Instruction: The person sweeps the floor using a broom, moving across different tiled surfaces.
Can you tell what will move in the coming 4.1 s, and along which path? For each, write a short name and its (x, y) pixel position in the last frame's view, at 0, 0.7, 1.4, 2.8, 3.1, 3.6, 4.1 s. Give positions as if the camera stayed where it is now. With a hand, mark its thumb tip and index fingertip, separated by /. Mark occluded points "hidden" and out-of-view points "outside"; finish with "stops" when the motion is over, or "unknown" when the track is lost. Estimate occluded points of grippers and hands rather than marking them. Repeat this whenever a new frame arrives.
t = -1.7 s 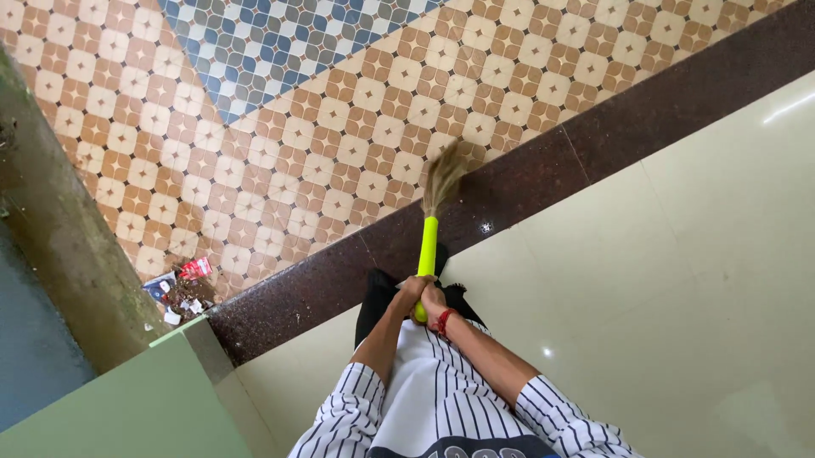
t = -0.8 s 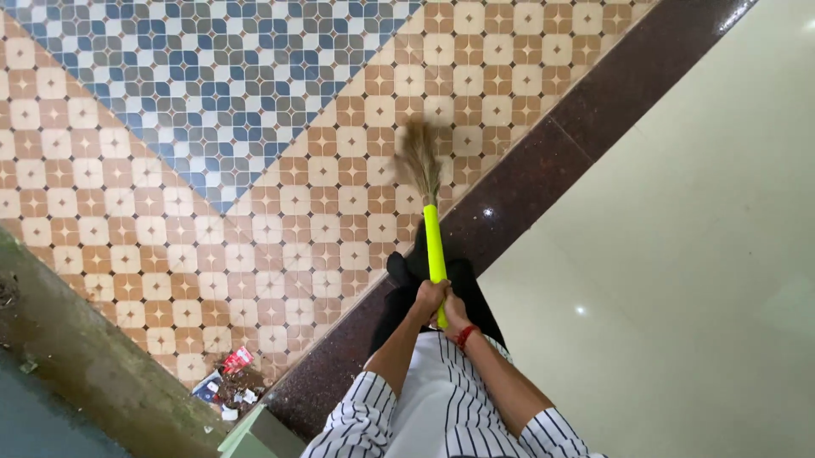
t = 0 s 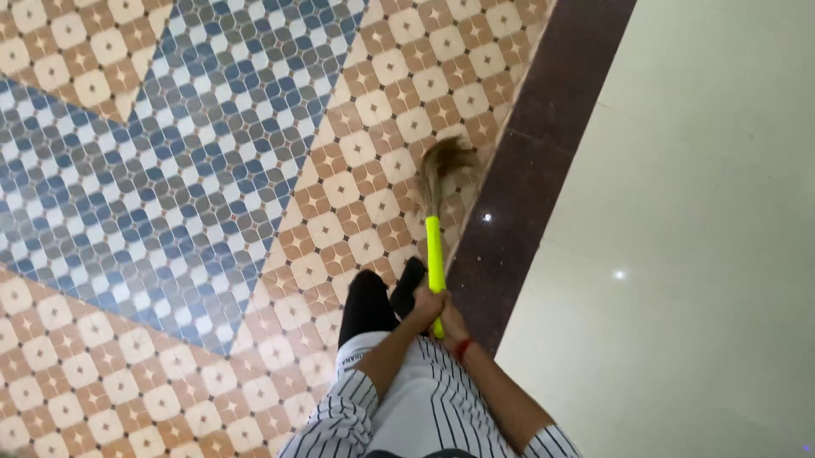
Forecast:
grass broom with neon yellow handle: (433, 229) (456, 208) (452, 201) (495, 138) (491, 130) (499, 90) (493, 85)
left hand: (454, 299)/(438, 296) (448, 292)/(431, 285) (449, 254)/(440, 263) (495, 209)/(483, 223) (494, 202)/(484, 213) (498, 170)/(487, 182) (493, 151)/(481, 162)
right hand: (452, 303)/(434, 311) (444, 295)/(425, 300) (440, 253)/(425, 262) (494, 208)/(473, 222) (494, 200)/(472, 215) (500, 160)/(476, 178) (492, 150)/(473, 162)

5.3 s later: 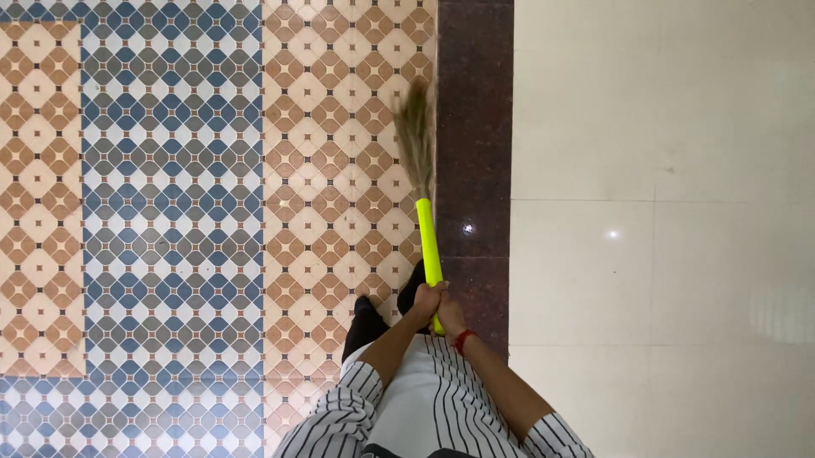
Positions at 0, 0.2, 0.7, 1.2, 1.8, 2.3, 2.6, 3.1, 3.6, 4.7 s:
grass broom with neon yellow handle: (424, 210) (423, 217) (416, 208) (414, 185) (383, 148) (381, 144) (403, 123) (409, 91) (422, 84) (403, 43)
left hand: (445, 282)/(443, 294) (443, 272)/(441, 284) (438, 255)/(438, 264) (429, 238)/(428, 248) (412, 207)/(411, 221) (416, 202)/(413, 217) (422, 190)/(414, 204) (439, 165)/(437, 184) (444, 152)/(444, 174) (423, 103)/(416, 122)
right hand: (445, 289)/(430, 308) (441, 276)/(428, 293) (431, 260)/(420, 277) (426, 241)/(415, 256) (413, 212)/(402, 227) (414, 206)/(402, 221) (415, 188)/(402, 206) (437, 170)/(421, 187) (443, 159)/(429, 175) (418, 103)/(405, 124)

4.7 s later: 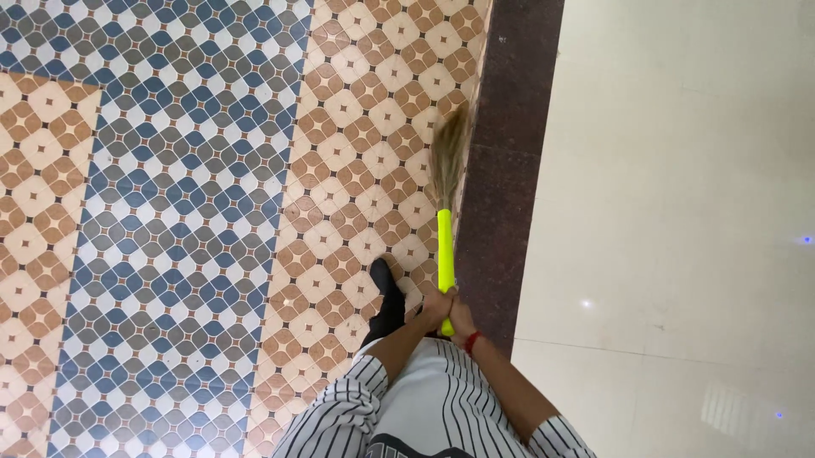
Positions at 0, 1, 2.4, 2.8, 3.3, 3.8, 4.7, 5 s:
grass broom with neon yellow handle: (444, 220) (432, 187) (434, 140) (446, 111) (446, 108) (453, 99) (469, 43) (465, 50)
left hand: (457, 286)/(445, 292) (453, 262)/(444, 274) (458, 192)/(447, 205) (459, 164)/(452, 181) (454, 159)/(445, 174) (458, 153)/(448, 171) (494, 109)/(480, 130) (488, 97)/(481, 118)
right hand: (452, 287)/(436, 300) (452, 264)/(437, 274) (459, 192)/(445, 211) (453, 163)/(443, 179) (451, 158)/(438, 171) (455, 153)/(441, 167) (497, 115)/(479, 130) (488, 98)/(474, 122)

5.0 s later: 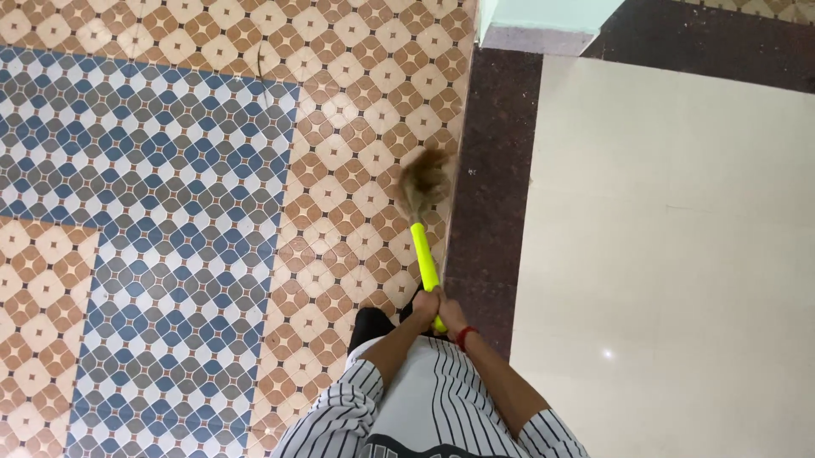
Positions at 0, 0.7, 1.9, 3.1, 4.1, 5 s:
grass broom with neon yellow handle: (419, 234) (426, 190) (435, 140) (442, 100) (440, 47) (445, 2)
left hand: (441, 285)/(438, 297) (454, 263)/(443, 276) (455, 202)/(445, 221) (468, 146)/(459, 168) (459, 89)/(449, 110) (487, 64)/(485, 82)
right hand: (440, 288)/(429, 307) (457, 271)/(442, 278) (454, 203)/(440, 219) (469, 147)/(455, 167) (454, 87)/(443, 106) (490, 57)/(475, 77)

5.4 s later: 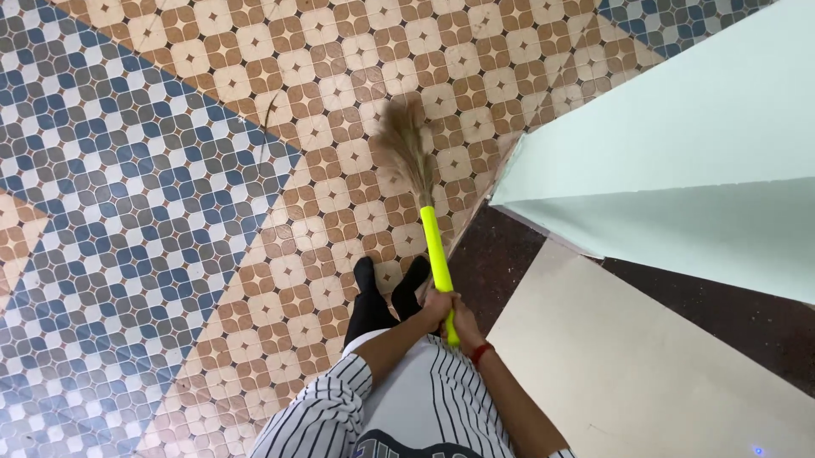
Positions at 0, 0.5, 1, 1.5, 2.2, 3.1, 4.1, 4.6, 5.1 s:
grass broom with neon yellow handle: (428, 219) (427, 216) (398, 226) (386, 226) (365, 233) (325, 276) (330, 260) (317, 224) (258, 204)
left hand: (456, 292)/(449, 293) (451, 281)/(441, 293) (440, 280)/(435, 286) (426, 271)/(420, 278) (418, 293)/(418, 301) (376, 316)/(377, 323) (364, 313)/(361, 320) (336, 288)/(332, 295) (260, 284)/(256, 285)
right hand: (458, 295)/(441, 309) (446, 289)/(430, 301) (437, 283)/(425, 301) (419, 273)/(410, 292) (422, 297)/(414, 320) (372, 320)/(370, 339) (355, 315)/(347, 334) (329, 292)/(320, 308) (251, 288)/(233, 297)

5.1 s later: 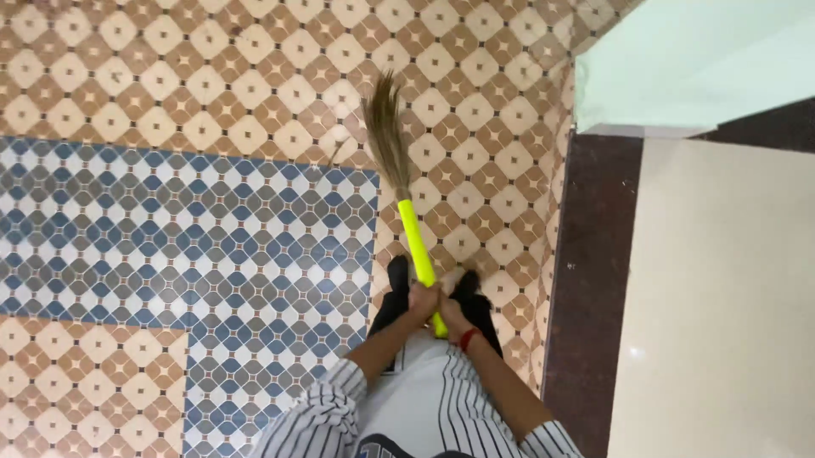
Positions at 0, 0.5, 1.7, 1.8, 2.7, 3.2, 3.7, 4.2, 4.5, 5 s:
grass broom with neon yellow handle: (406, 210) (388, 234) (311, 254) (312, 256) (299, 203) (309, 160) (324, 111) (323, 66) (350, 36) (360, 23)
left hand: (444, 278)/(434, 284) (388, 309)/(379, 313) (266, 295)/(259, 292) (253, 291)/(248, 287) (255, 250)/(251, 251) (265, 212)/(257, 217) (285, 161)/(278, 164) (284, 122)/(274, 124) (288, 82)/(282, 86) (302, 47)/(296, 50)
right hand: (443, 283)/(428, 300) (387, 314)/(366, 325) (260, 294)/(239, 286) (247, 290)/(231, 279) (255, 245)/(231, 241) (261, 211)/(236, 209) (283, 159)/(260, 159) (283, 118)/(257, 115) (284, 84)/(265, 79) (296, 48)/(281, 39)

